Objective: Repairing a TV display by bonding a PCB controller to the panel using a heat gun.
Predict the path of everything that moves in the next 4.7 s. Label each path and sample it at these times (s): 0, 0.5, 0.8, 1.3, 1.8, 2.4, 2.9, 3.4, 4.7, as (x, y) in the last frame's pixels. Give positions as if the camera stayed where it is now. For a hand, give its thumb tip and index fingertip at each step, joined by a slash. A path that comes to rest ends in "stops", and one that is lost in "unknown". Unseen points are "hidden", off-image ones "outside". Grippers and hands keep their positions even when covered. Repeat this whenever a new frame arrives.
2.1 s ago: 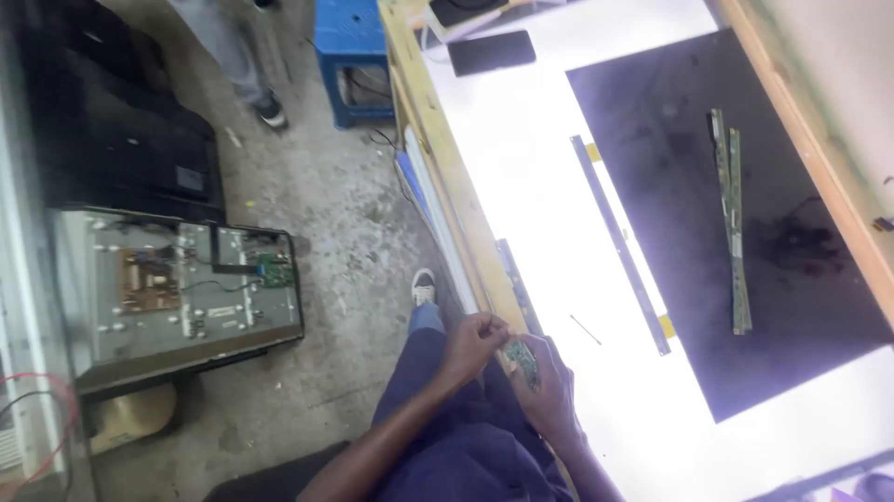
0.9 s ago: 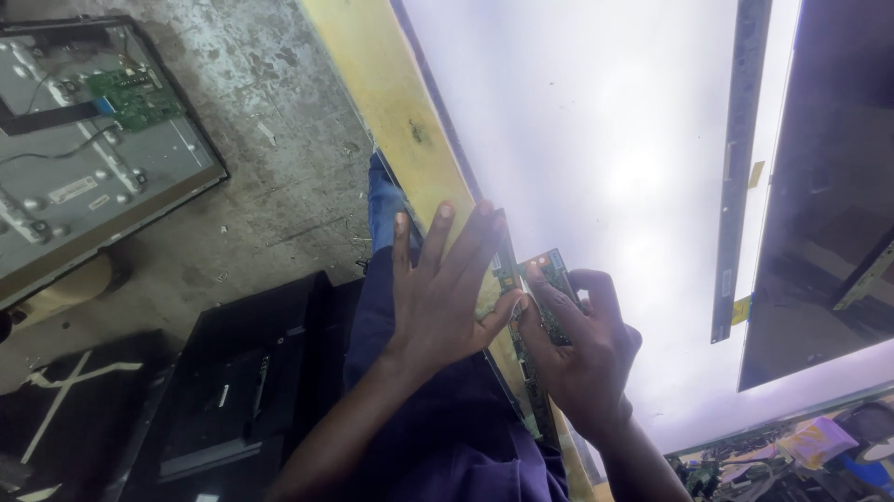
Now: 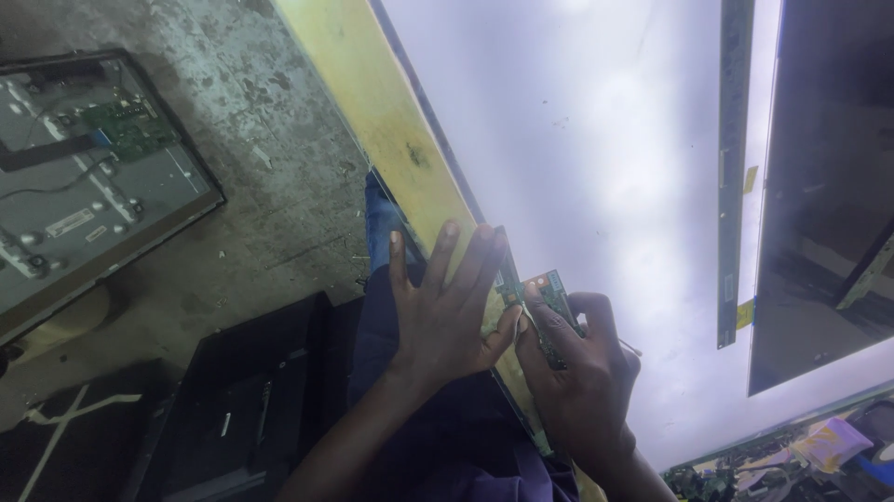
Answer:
small green circuit board: (550, 315) (554, 315) (550, 303) (548, 299) (546, 293) (547, 293) (549, 296) (551, 296) (543, 281)
left hand: (517, 301)/(505, 235) (519, 302)/(504, 236) (522, 304)/(503, 236) (516, 304)/(501, 242) (512, 312)/(500, 244) (516, 312)/(501, 242) (514, 313)/(500, 245) (518, 309)/(500, 244) (510, 327)/(496, 247)
right hand: (528, 319)/(529, 290) (527, 322)/(528, 289) (524, 311)/(525, 278) (525, 311)/(524, 278) (520, 305)/(521, 269) (525, 307)/(525, 270) (526, 308)/(530, 271) (530, 308)/(531, 273) (519, 291)/(522, 255)

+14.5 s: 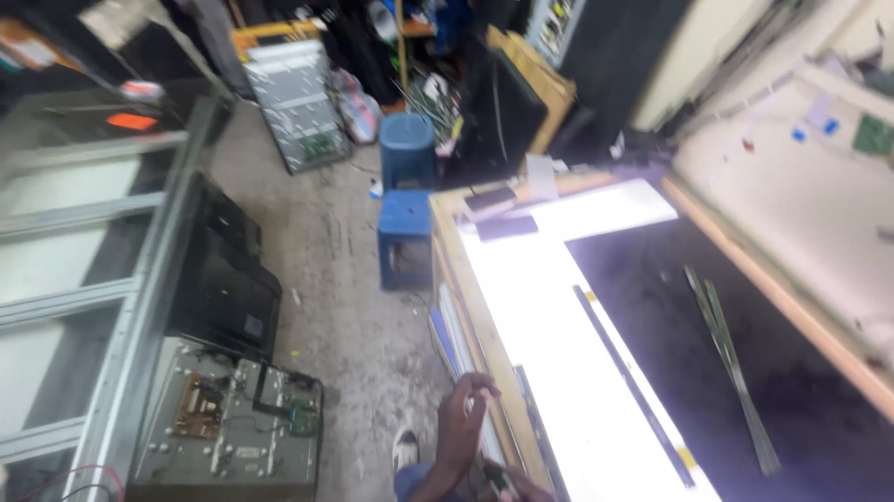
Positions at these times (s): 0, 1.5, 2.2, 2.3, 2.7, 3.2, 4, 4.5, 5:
small green circuit board: (499, 482) (547, 391) (546, 393) (544, 392) (545, 393) (544, 389) stops
left hand: (483, 392)/(494, 388) (532, 408)/(519, 386) stops
right hand: outside/(496, 474) (539, 399)/(535, 381) (537, 400)/(535, 383) (534, 398)/(533, 383) (534, 397)/(534, 384) (533, 394)/(532, 379) stops

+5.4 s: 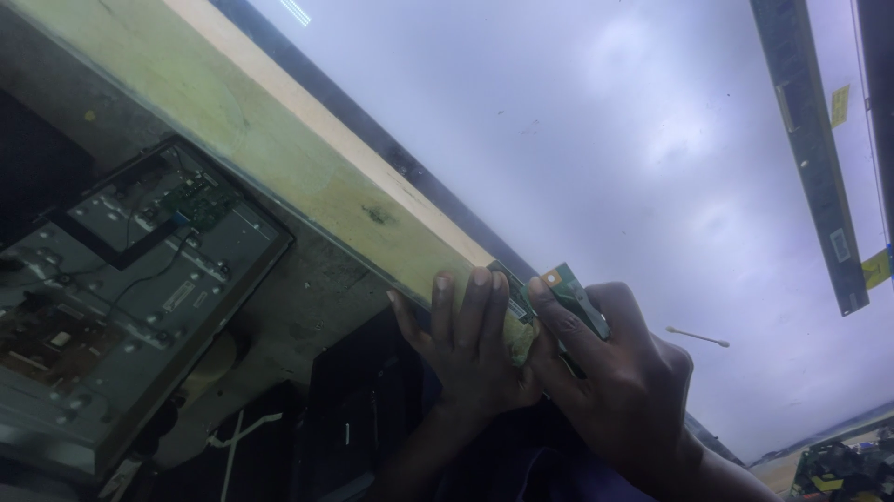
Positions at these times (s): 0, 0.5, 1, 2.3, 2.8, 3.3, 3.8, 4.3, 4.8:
small green circuit board: (571, 307) (575, 312) (575, 312) (578, 308) (570, 309) (575, 305) (603, 330) stops
right hand: (549, 321)/(540, 286) (551, 322)/(541, 284) (550, 318)/(538, 284) (556, 316)/(546, 281) (548, 321)/(542, 286) (549, 307)/(550, 275) (586, 329)/(574, 305) (577, 329)/(568, 307) (575, 328)/(566, 305)

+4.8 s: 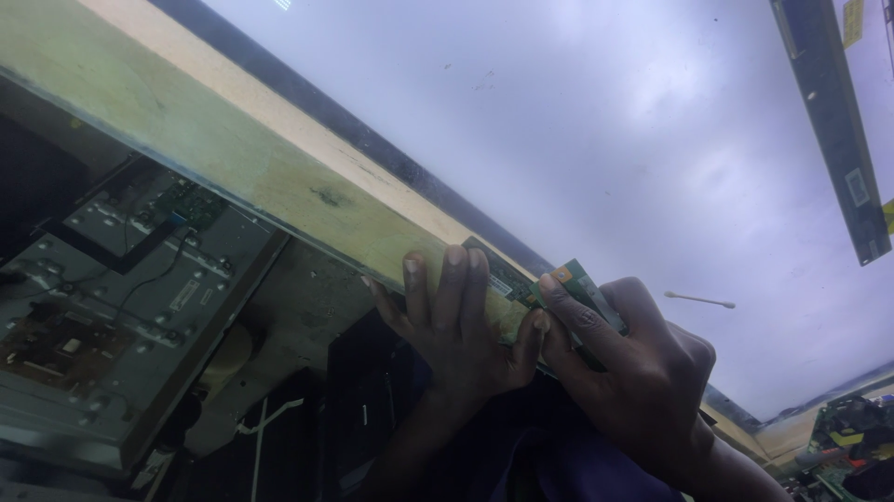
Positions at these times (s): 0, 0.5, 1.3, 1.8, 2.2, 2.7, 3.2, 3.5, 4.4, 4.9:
small green circuit board: (583, 303) (581, 293) (576, 292) (577, 300) (573, 293) (569, 296) (561, 280) (558, 282) (558, 288) (566, 295)
right hand: (561, 301)/(548, 278) (562, 297)/(547, 273) (555, 297)/(541, 271) (552, 297)/(541, 270) (553, 295)/(539, 270) (545, 290)/(533, 266) (539, 286)/(528, 259) (537, 293)/(528, 263) (529, 290)/(528, 264) (540, 294)/(531, 268)

